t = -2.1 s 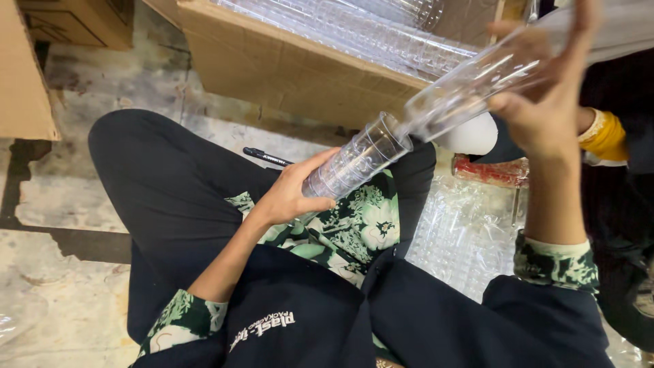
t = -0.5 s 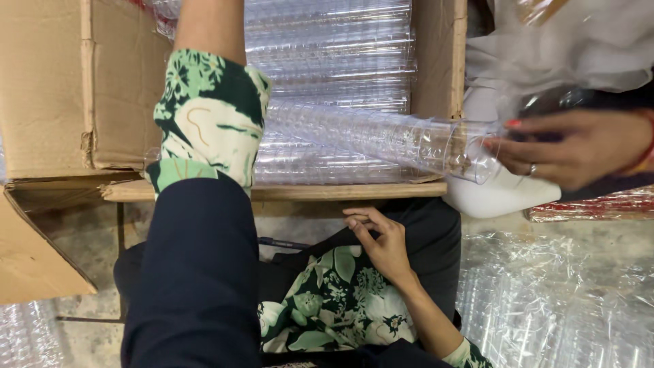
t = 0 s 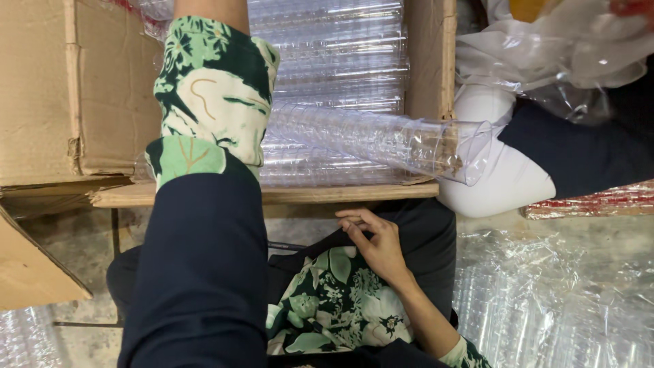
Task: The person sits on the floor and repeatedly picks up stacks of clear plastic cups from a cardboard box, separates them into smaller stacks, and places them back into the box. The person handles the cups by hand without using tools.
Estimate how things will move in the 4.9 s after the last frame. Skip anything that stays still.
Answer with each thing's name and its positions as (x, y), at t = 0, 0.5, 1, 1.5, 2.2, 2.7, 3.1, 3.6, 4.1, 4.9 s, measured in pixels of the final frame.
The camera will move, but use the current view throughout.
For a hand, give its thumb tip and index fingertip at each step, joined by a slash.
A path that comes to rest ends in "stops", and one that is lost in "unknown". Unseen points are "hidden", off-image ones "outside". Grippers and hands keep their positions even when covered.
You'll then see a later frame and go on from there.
tall stack of clear plastic cups: (353, 138) (353, 138) (353, 138) (281, 63) (154, 236) (207, 233) (221, 231) (217, 239) (221, 237) (213, 235)
right hand: (347, 224)/(341, 213) (346, 221)/(341, 210) (347, 217)/(342, 206) (340, 231)/(336, 220) (216, 312)/(212, 220) (251, 310)/(250, 225) (265, 308)/(265, 225) (271, 318)/(267, 238) (282, 318)/(276, 244) (281, 321)/(276, 247)

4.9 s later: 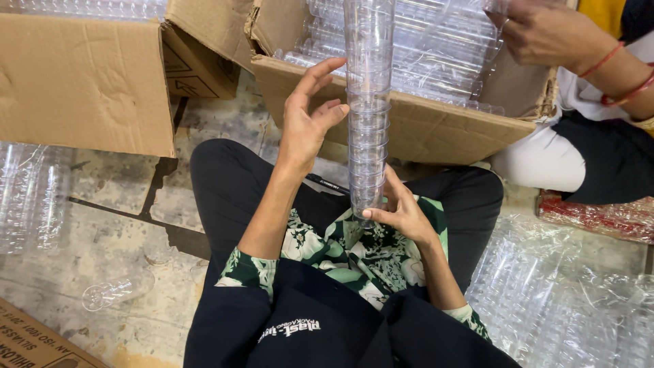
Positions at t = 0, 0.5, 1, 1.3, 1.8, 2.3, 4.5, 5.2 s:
tall stack of clear plastic cups: (368, 107) (362, 109) (343, 131) (339, 195) (340, 185) (323, 222) outside hidden
small stack of clear plastic cups: hidden hidden hidden hidden hidden (380, 187) (356, 171) (348, 161)
left hand: (345, 111)/(340, 64) (341, 113)/(331, 47) (356, 148)/(325, 74) (353, 200)/(335, 131) (348, 210)/(338, 138) (345, 221)/(339, 156) outside (354, 189)/(350, 137)
right hand: (363, 215)/(371, 158) (361, 219)/(369, 162) (337, 224)/(339, 189) (373, 137)/(369, 113) (386, 125)/(384, 100) (386, 196)/(376, 157) (350, 189)/(347, 152) (377, 153)/(375, 130)

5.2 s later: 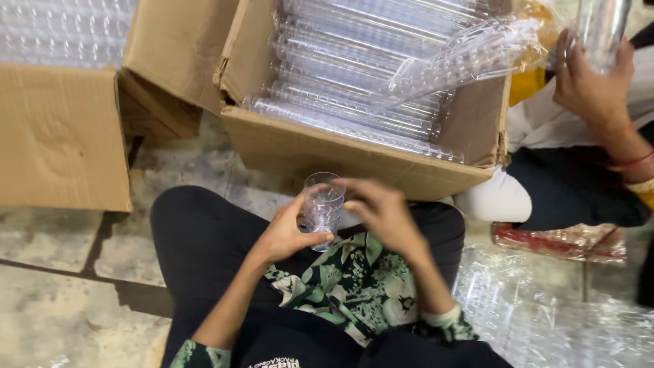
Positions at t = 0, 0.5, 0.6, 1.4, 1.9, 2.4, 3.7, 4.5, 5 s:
small stack of clear plastic cups: (323, 210) (284, 207) (279, 209) (277, 205) (284, 214) (285, 186) (330, 233) (351, 273) (352, 274)
long stack of clear plastic cups: (353, 131) (353, 131) (353, 131) (388, 129) (435, 141) (427, 145) (435, 151) (374, 210) (369, 217)
left hand: (330, 238)/(323, 184) (293, 231)/(279, 195) (288, 232)/(274, 196) (292, 227)/(279, 195) (300, 237)/(289, 202) (296, 219)/(281, 178) (325, 261)/(323, 212) (344, 268)/(340, 224) (341, 257)/(341, 225)
right hand: (352, 202)/(349, 179) (424, 150)/(412, 133) (422, 146)/(416, 133) (451, 156)/(459, 111) (524, 183)/(528, 122) (533, 223)/(545, 178) unknown

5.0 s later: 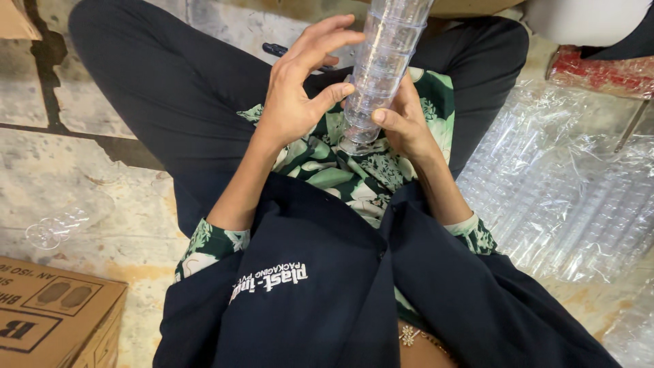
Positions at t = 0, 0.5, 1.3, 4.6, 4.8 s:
small stack of clear plastic cups: (368, 112) (362, 117) (362, 115) (347, 122) (331, 152)
long stack of clear plastic cups: (394, 31) (390, 33) (392, 34) (393, 3) (395, 7)
left hand: (355, 89)/(357, 39) (360, 42)/(352, 39) (361, 44)/outside outside (396, 67)/outside
right hand: (377, 113)/(378, 56) (371, 117)/(371, 57) (370, 116)/(371, 57) (359, 122)/(361, 77) (427, 61)/(400, 41)

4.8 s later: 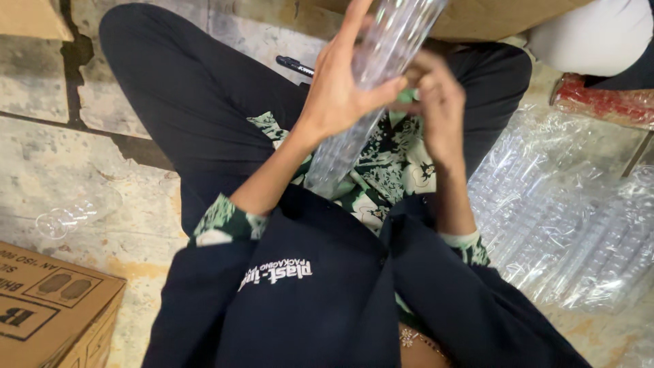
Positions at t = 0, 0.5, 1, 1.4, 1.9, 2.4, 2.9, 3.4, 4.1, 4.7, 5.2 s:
small stack of clear plastic cups: (333, 164) (368, 126) (355, 117) outside outside hidden hidden hidden hidden hidden hidden
long stack of clear plastic cups: (401, 31) (491, 5) (451, 14) outside outside outside outside outside outside outside outside
left hand: (400, 86)/(371, 2) (391, 139)/(389, 46) (342, 156)/(343, 70) (308, 100)/(287, 27) outside unknown
right hand: (429, 82)/(406, 62) outside (446, 106)/(450, 21) (437, 28)/outside outside outside outside outside outside outside outside

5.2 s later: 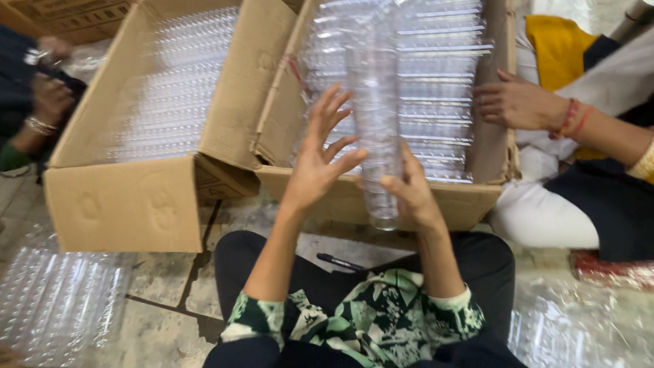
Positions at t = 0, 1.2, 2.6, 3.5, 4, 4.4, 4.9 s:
long stack of clear plastic cups: (376, 123) (322, 203) (379, 71) hidden hidden hidden hidden
long stack of clear plastic cups: hidden hidden hidden (354, 125) (354, 125) (357, 99) (377, 212)
left hand: (365, 158)/(339, 94) (319, 251)/(308, 215) (335, 188)/(312, 146) (336, 191)/(325, 166) (336, 190)/(328, 166) (235, 201)/(264, 176) (315, 332)/(336, 285)
right hand: (382, 179)/(380, 137) (344, 135)/(340, 137) (353, 137)/(374, 100) (397, 109)/(398, 94) (430, 145)/(437, 107) (450, 124)/(455, 87) (449, 147)/(416, 122)

